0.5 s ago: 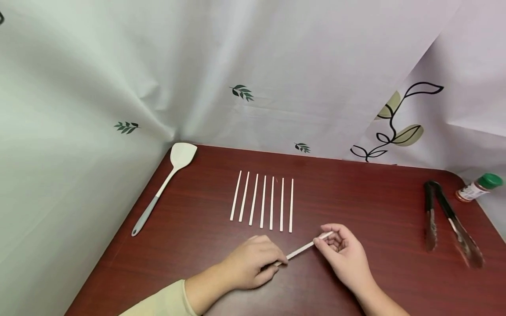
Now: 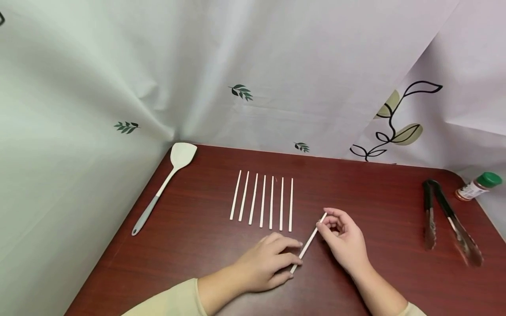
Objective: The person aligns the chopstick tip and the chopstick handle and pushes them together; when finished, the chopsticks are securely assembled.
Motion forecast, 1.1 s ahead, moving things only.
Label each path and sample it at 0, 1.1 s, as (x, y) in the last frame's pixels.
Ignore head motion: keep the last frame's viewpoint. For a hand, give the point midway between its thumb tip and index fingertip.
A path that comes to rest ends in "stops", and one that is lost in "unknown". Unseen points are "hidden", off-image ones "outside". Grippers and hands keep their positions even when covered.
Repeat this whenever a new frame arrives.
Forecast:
white chopstick: (309, 241) (305, 217)
left hand: (297, 273) (306, 242)
right hand: (319, 220) (302, 194)

